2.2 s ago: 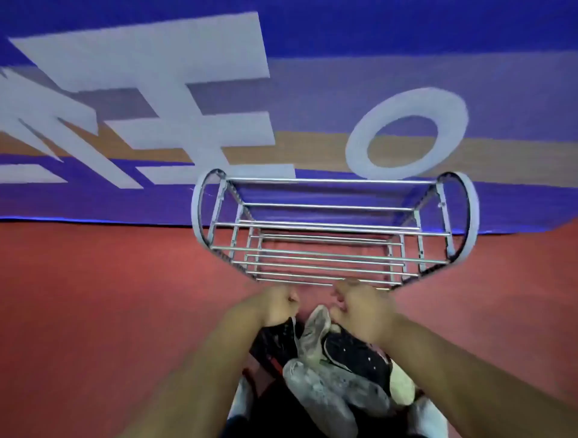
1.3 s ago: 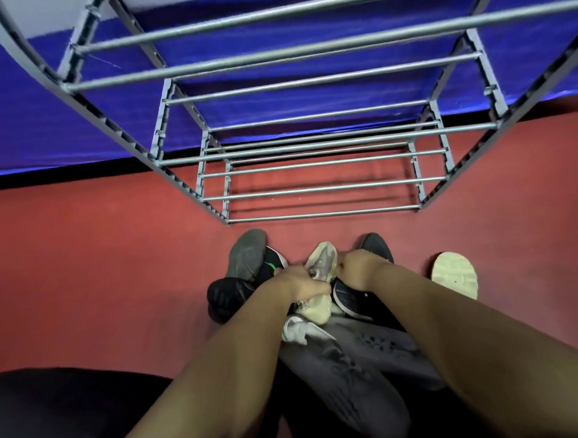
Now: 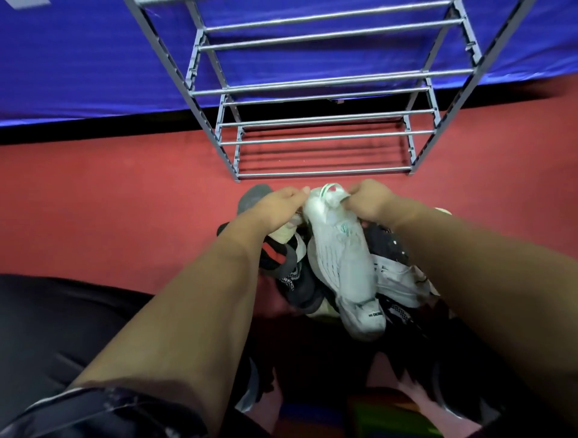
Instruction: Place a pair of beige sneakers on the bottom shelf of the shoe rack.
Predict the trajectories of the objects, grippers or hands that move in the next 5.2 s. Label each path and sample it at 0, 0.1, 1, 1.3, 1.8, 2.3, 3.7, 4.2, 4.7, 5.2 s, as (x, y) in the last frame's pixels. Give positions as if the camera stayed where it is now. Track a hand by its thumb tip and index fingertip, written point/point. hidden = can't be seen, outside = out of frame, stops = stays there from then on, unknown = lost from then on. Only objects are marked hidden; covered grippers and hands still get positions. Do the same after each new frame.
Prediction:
beige sneaker: (287, 228) (297, 222) (313, 209) (313, 209) (313, 209) (313, 209) (313, 209) (313, 209) (300, 211) (303, 205)
white knit sneaker with mint accents: (341, 242) (341, 222) (359, 196) (377, 188) (391, 196) (394, 211) (398, 183) (377, 210) (361, 215) (366, 223)
white sneaker: (397, 281) (397, 281) (397, 281) (372, 274) (353, 214) (333, 217) (337, 196) stops
white sneaker: (357, 307) (357, 307) (357, 307) (357, 307) (357, 307) (357, 307) hidden (315, 229) stops
left hand: (308, 189)/(307, 204) (308, 204)/(304, 209) (333, 213)/(332, 183) (339, 262)/(318, 255) (320, 192)/(321, 189) (335, 221)/(328, 234) unknown
right hand: (352, 206)/(350, 216) (370, 193)/(363, 200) (376, 226)/(380, 198) (377, 216)/(392, 195) (382, 208)/(401, 216) (377, 214)/(398, 223) (381, 188)/(409, 196) (375, 223)/(392, 213) (363, 231)/(378, 196) (379, 220)/(385, 197)

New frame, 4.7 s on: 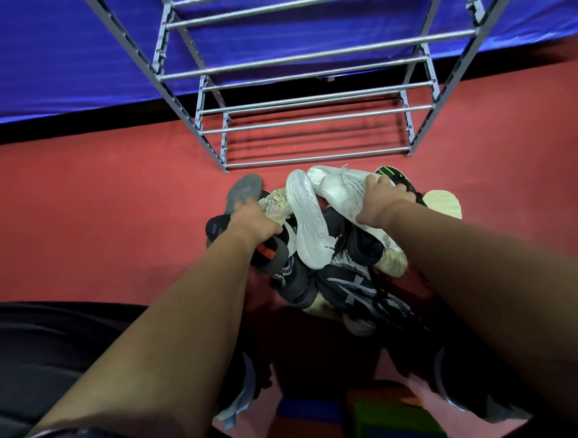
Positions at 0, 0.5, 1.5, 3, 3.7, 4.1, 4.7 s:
beige sneaker: (275, 206) (279, 199) (372, 168) (311, 179) (256, 168) (243, 148) (241, 121)
beige sneaker: (442, 208) (442, 208) (441, 231) (378, 176) (311, 149) (287, 132) (277, 114)
white knit sneaker with mint accents: (354, 203) (360, 211) (354, 220) stops
left hand: (284, 231)/(259, 211) (283, 225)/(255, 204) (359, 213)/(327, 196) (328, 202)/(299, 204) (276, 182)/(252, 188) (261, 167)/(239, 173) (254, 140)/(235, 147)
right hand: (357, 220)/(373, 181) (374, 207)/(381, 182) (428, 239)/(443, 243) (383, 206)/(394, 173) (313, 161)/(329, 165) (283, 145)/(300, 148) (264, 138)/(285, 154)

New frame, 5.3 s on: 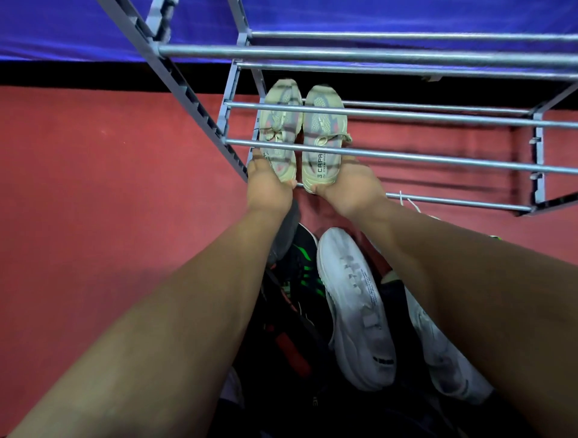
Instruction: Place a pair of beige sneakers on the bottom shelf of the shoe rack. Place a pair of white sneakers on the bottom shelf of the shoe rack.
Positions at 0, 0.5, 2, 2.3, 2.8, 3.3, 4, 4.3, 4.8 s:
white knit sneaker with mint accents: (443, 348) (443, 348) (466, 314) (478, 320) (506, 302) (518, 309) (559, 280) (571, 283) (548, 300)
white sneaker: (388, 225) (388, 225) (388, 225) (388, 225) (388, 225) (388, 225) (412, 236) (411, 233) (345, 231)
white sneaker: (356, 309) (356, 309) (378, 322) (375, 315) (365, 287) (366, 289) (370, 277) (370, 277) (361, 278)
left hand: (291, 181)/(260, 159) (274, 190)/(264, 166) (350, 332)/(354, 307) (340, 315)/(346, 299) (332, 299)/(341, 290) (374, 301)/(354, 278) (488, 289)/(467, 285) (484, 277)/(472, 278) (342, 289)/(353, 282)
right hand: (310, 188)/(327, 181) (348, 202)/(348, 190) (487, 309)/(483, 310) (488, 311)/(493, 323) (524, 292)/(520, 283) (518, 285)/(499, 302) (572, 312)/(565, 304) outside/(567, 294) (505, 277)/(495, 280)

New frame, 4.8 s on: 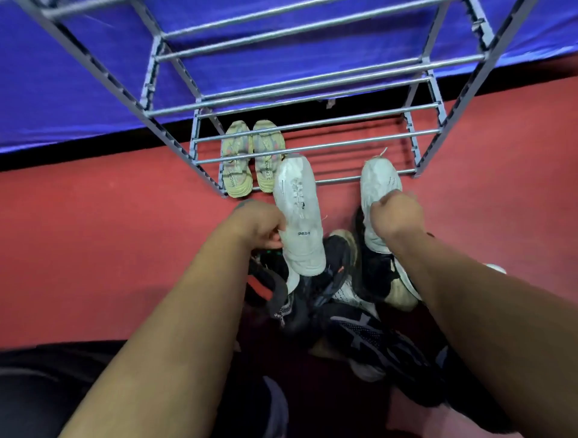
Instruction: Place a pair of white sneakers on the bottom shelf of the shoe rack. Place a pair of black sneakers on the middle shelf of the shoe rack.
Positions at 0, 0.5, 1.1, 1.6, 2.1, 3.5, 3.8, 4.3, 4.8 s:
white knit sneaker with mint accents: (380, 200) (432, 187) stops
white sneaker: (299, 215) (241, 243) (242, 240) (304, 210) (314, 177) (330, 139) (332, 141) (332, 147) (332, 147)
white sneaker: (295, 227) (292, 230) (298, 217) (342, 198) (360, 178) (367, 136) (366, 134) (368, 143) (368, 143)
left hand: (279, 231)/(285, 226) (236, 257)/(237, 257) (264, 241)/(247, 247) (327, 225)/(289, 221) (329, 193)/(299, 187) (354, 167)/(327, 168) (348, 177)/(332, 170) (331, 192)/(327, 181) (313, 265)/(303, 264)
right hand: (379, 204)/(383, 212) (287, 261)/(311, 236) (295, 224)/(317, 214) (346, 199)/(359, 198) (361, 192)/(374, 184) (361, 160)/(381, 167) (365, 161)/(375, 169) (373, 168)/(379, 160) (367, 225)/(371, 233)

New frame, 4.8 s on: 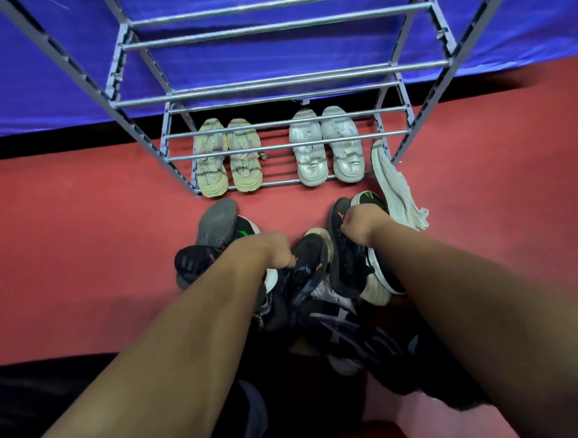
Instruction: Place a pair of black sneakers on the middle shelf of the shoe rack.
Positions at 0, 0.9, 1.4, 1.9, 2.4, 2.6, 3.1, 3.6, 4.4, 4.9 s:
black sneaker with red stripe: (216, 227) (216, 227) (216, 227) (218, 233) (204, 228) (214, 246) (213, 243) (212, 241) (210, 238) (177, 229)
black sneaker with red stripe: (199, 263) (218, 279) (233, 236) (259, 244) (261, 241) (261, 241) (263, 244) (247, 219) (252, 227) (247, 200)
black sneaker with green accents: (248, 237) (248, 249) (270, 243) (280, 233) (275, 231) stops
left hand: (292, 262)/(282, 262) (259, 270)/(209, 274) (251, 260)/(213, 245) (212, 265)/(196, 258) (191, 265)/(184, 255) (192, 276)/(198, 273) (224, 275)/(201, 273) (223, 285)/(198, 271) (227, 275)/(195, 271) (168, 258)/(156, 262)
right hand: (344, 222)/(348, 230) (264, 267)/(281, 273) (287, 230)/(294, 243) (289, 231)/(297, 225) (247, 253)/(283, 230) (254, 249)/(283, 227) (276, 235)/(278, 223) (271, 208)/(267, 206) (255, 265)/(275, 212) (253, 220)/(275, 210)

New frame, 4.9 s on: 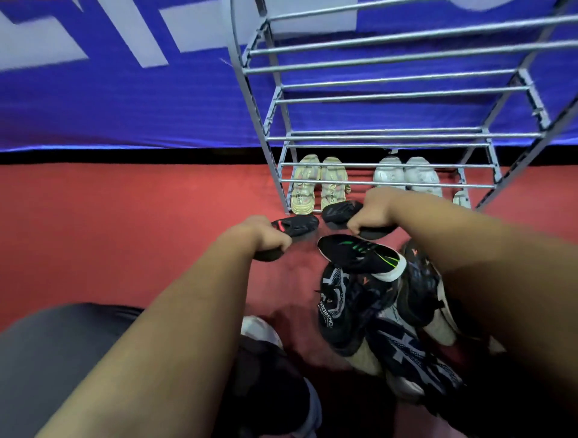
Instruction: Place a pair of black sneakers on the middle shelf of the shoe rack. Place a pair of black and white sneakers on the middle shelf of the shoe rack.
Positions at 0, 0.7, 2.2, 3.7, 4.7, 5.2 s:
black sneaker with red stripe: (289, 230) (310, 162) (305, 145) (305, 154) stops
black sneaker with red stripe: (352, 217) (372, 163) (337, 149) (340, 155) stops
black sneaker with green accents: (361, 256) (361, 256) (361, 256) (392, 246) (397, 250) (397, 250)
black and white patterned sneaker: (335, 303) (335, 303) (335, 303) (329, 261) (331, 269) (331, 269)
black and white patterned sneaker: (411, 359) (411, 359) (411, 359) (411, 359) (412, 360) (389, 338)
dark sneaker with orange logo: (370, 303) (370, 303) (370, 303) (370, 303) (362, 299) (294, 240)
left hand: (283, 249)/(272, 251) (315, 192)/(287, 186) (296, 188)/(282, 173) (326, 285)/(303, 268) (356, 320)/(346, 299) (275, 261)/(260, 255)
right hand: (353, 233)/(371, 229) (359, 187)/(378, 177) (345, 175)/(351, 164) (394, 269)/(414, 247) (396, 326)/(397, 322) (376, 297)/(380, 299)

